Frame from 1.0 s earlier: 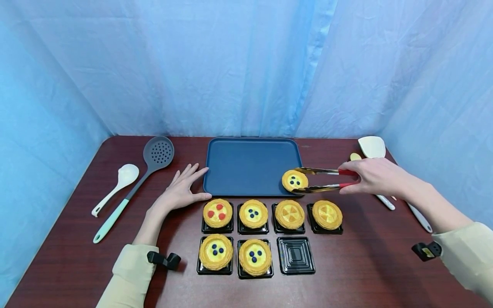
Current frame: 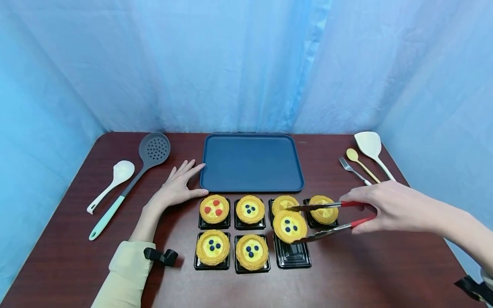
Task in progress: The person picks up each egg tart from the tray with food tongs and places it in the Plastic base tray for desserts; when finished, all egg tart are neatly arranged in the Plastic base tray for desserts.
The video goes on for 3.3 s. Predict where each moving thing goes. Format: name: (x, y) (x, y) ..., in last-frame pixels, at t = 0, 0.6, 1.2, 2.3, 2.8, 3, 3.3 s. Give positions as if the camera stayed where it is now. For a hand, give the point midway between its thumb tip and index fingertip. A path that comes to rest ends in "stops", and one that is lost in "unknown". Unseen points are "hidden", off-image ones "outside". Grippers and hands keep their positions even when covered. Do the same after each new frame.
metal tongs with red handles: (330, 218) (333, 236) (332, 236) (332, 236) (338, 193) (334, 169) (334, 157)
egg tart with blueberries: (290, 227) (293, 247) stops
right hand: (348, 220) (347, 236) (346, 235) (345, 236) (349, 201) (346, 180) (341, 165)

